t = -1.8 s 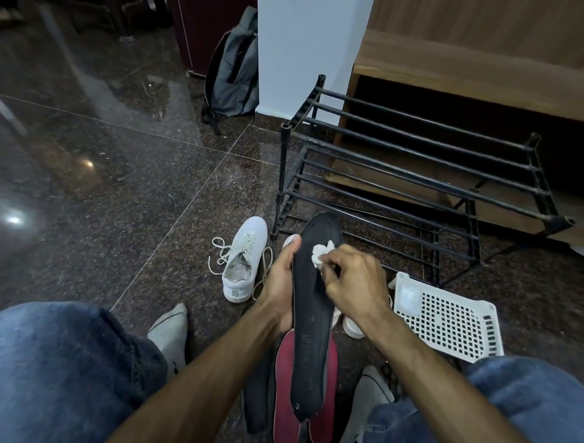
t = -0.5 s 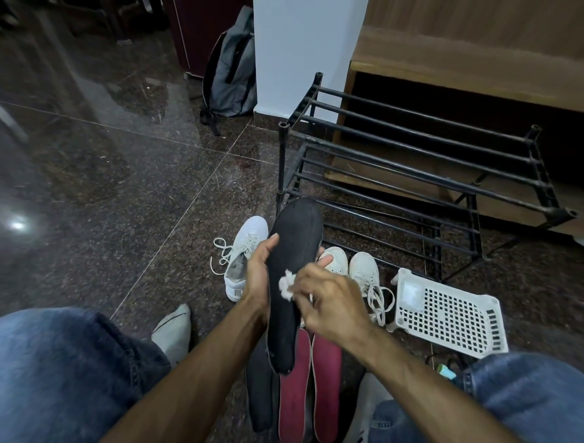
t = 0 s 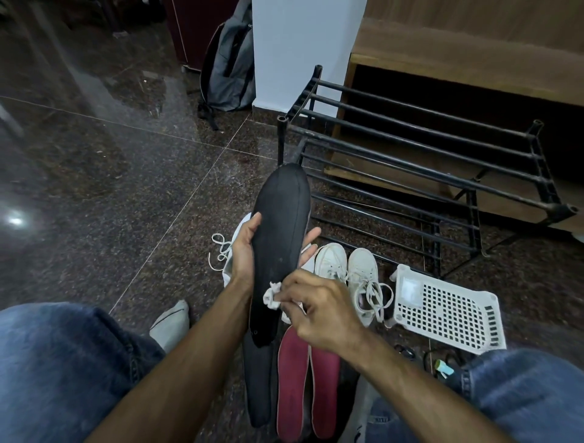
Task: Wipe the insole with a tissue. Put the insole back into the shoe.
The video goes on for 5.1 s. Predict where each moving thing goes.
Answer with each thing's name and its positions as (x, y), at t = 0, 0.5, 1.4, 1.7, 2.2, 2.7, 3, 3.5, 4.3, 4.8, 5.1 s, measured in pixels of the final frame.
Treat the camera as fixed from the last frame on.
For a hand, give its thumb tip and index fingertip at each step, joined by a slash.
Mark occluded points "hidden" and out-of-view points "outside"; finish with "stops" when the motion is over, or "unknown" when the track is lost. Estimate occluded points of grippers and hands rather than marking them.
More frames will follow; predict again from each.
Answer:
black insole: (276, 251) (274, 249) (272, 247) (270, 271) (269, 292) (264, 297) (259, 289) (275, 283) (262, 317) (255, 310) (253, 307)
crumpled white tissue: (272, 295) (286, 266) (275, 300) (307, 321) (416, 298) (410, 291) stops
large white sneaker: (237, 248) (237, 248) (237, 248) (237, 248) (237, 248) (237, 248) (237, 248) (241, 245) (227, 266) stops
left hand: (262, 218)/(300, 218) (251, 212)/(287, 222) (262, 232)/(295, 241) (264, 268)/(273, 266) (265, 291)/(266, 288) (261, 297)/(265, 294) (255, 289)/(257, 287) (247, 271)/(251, 272) (223, 284)/(224, 284) (221, 272)/(225, 268) (225, 273)/(224, 272)
right hand: (281, 299)/(274, 297) (291, 278)/(285, 274) (287, 307)/(277, 309) (312, 325)/(306, 325) (414, 298)/(409, 298) (406, 295)/(410, 285) (295, 297)/(299, 280) (265, 315)/(286, 284) (256, 326)/(271, 309) (254, 321)/(263, 306) (253, 318)/(263, 305)

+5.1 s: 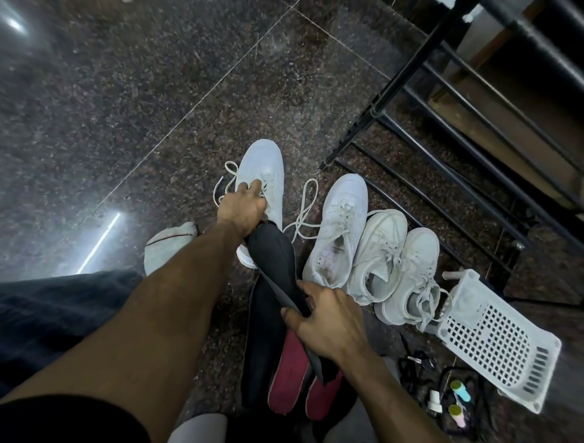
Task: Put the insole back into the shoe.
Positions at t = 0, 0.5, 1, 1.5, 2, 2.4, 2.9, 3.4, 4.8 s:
black insole: (285, 283) (264, 270) (257, 252) (257, 252) (254, 241) (257, 243) (257, 237) (256, 241) (272, 212)
large white sneaker: (260, 196) (264, 205) (262, 208) (264, 210) (264, 211) (265, 212) (266, 210) (265, 210) (272, 187)
left hand: (252, 207)/(250, 203) (261, 210)/(254, 204) (263, 215)/(259, 212) (266, 216)/(261, 205) (267, 217)/(262, 207) (267, 219)/(265, 203) (267, 217)/(265, 202) (267, 218)/(264, 204) (263, 195)/(276, 178)
right hand: (283, 303)/(296, 281) (260, 284)/(274, 277) (240, 256)/(268, 251) (260, 267)/(257, 269) (260, 247)/(260, 251) (252, 281)/(264, 259) (242, 272)/(252, 260) (240, 275)/(256, 265) (276, 259)/(275, 233)

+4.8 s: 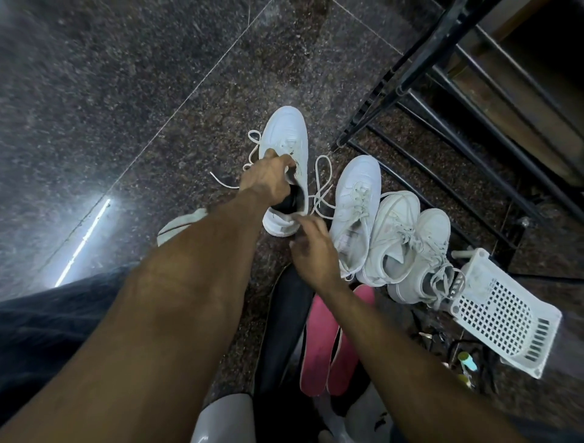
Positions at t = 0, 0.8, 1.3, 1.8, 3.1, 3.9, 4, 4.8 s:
black insole: (284, 324) (284, 324) (311, 299) (392, 280) (350, 271) (358, 267) (356, 264) (363, 276)
large white sneaker: (355, 216) (355, 216) (355, 216) (355, 216) (314, 243) (314, 239) (315, 238) (317, 244)
left hand: (280, 180)/(291, 162) (276, 207)/(275, 197) (299, 272)/(291, 273) (369, 278)/(363, 279) (311, 258)/(309, 255) (301, 267)/(301, 262) (301, 264)/(301, 265) (321, 248)/(313, 249)
right hand: (296, 245)/(294, 219) (293, 328)/(302, 332) (317, 306)/(329, 311) (356, 299)/(399, 274) (320, 285)/(360, 251) (335, 274)/(372, 248) (332, 275)/(368, 247) (332, 277)/(374, 249)

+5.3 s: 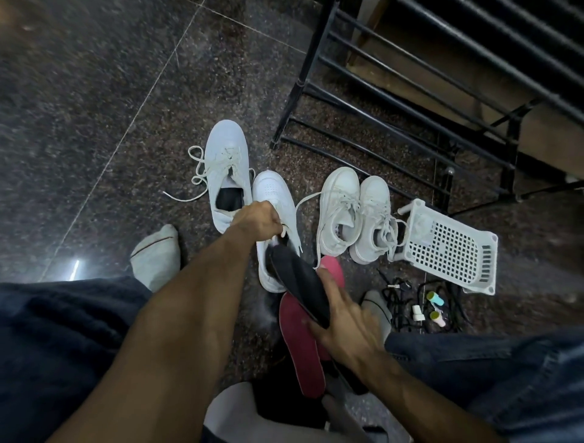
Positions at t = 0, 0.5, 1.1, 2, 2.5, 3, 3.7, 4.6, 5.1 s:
black insole: (310, 297) (283, 280) (283, 266) (284, 258) (286, 256) stops
left hand: (279, 229)/(280, 229) (282, 229)/(280, 229) (286, 230)/(278, 230) (290, 231)/(281, 230) (291, 230)/(286, 231) (291, 231)/(286, 231) (293, 231)/(287, 230) (292, 231)/(286, 233) (272, 213)/(273, 213)
right hand: (303, 317)/(322, 263) (263, 285)/(302, 248) (279, 275)/(295, 261) (284, 260)/(285, 258) (289, 263)/(286, 261) (284, 269)/(285, 269) (286, 286)/(290, 281) (279, 286)/(283, 268) (283, 276)/(286, 275)

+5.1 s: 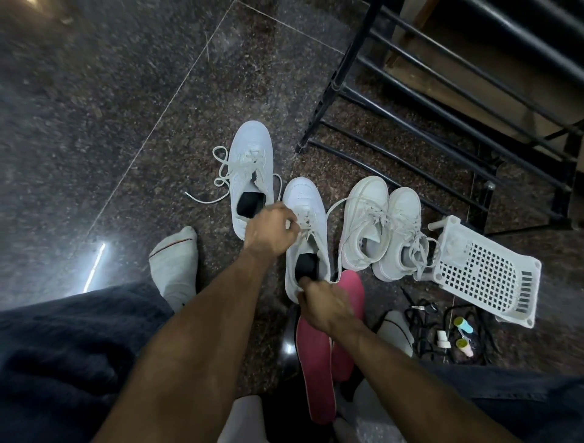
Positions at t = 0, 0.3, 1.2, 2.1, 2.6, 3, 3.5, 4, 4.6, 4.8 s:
black insole: (307, 267) (304, 226) (304, 231) stops
pink insole: (316, 367) (316, 367) (314, 360) (343, 280) (360, 270) (378, 258) (394, 224) (396, 227) (403, 240) (398, 264)
large white sneaker: (306, 237) (301, 203) (298, 203) (297, 197) stops
left hand: (294, 223)/(295, 223) (265, 228)/(269, 210) (299, 245)/(304, 240) (330, 247)/(324, 238) (349, 243)/(342, 236) (364, 220)/(360, 230) (365, 242)/(368, 232) (370, 230)/(366, 228) (375, 221)/(363, 223) (378, 223)/(366, 227)
right hand: (301, 291)/(305, 290) (301, 246)/(301, 241) (314, 330)/(331, 329) (331, 303)/(350, 270) (356, 299)/(388, 257) (371, 282)/(389, 263) (379, 247)/(389, 246) (380, 244)/(387, 246) (403, 264)/(414, 260) (414, 286)/(423, 274)

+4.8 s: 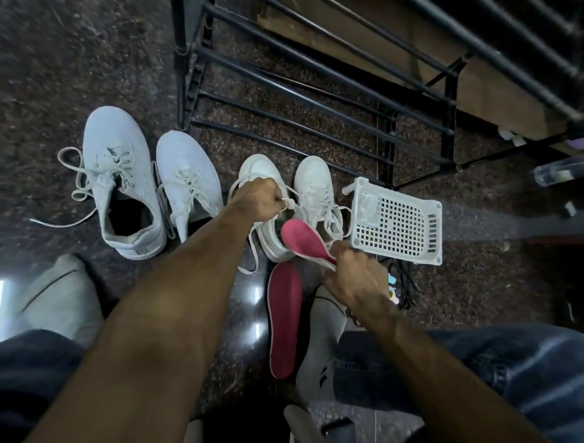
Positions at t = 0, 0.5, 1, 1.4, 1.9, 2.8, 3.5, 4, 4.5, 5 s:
pink insole: (310, 245) (290, 225) (294, 234) (291, 233) (283, 225) (283, 230) (282, 226) (284, 227) (285, 240) (269, 242)
small off-white sneaker: (269, 206) (268, 206) (266, 208) (266, 208) (267, 208) (268, 208) (267, 207) (267, 208) (270, 211) (261, 215)
left hand: (286, 203)/(276, 210) (287, 204)/(281, 205) (285, 206)/(282, 208) (285, 207)/(278, 214) (286, 211)/(283, 215) (286, 209)/(283, 211) (286, 210)/(281, 214) (286, 212)/(284, 215) (282, 227)/(287, 215) (269, 228)/(274, 217)
right hand: (328, 265)/(336, 249) (290, 237)/(306, 227) (292, 246)/(308, 234) (295, 234)/(303, 226) (294, 222)/(291, 218) (283, 260)/(280, 239) (276, 256)/(278, 242) (270, 256)/(278, 222) (273, 300)/(304, 290) (265, 305)/(299, 293)

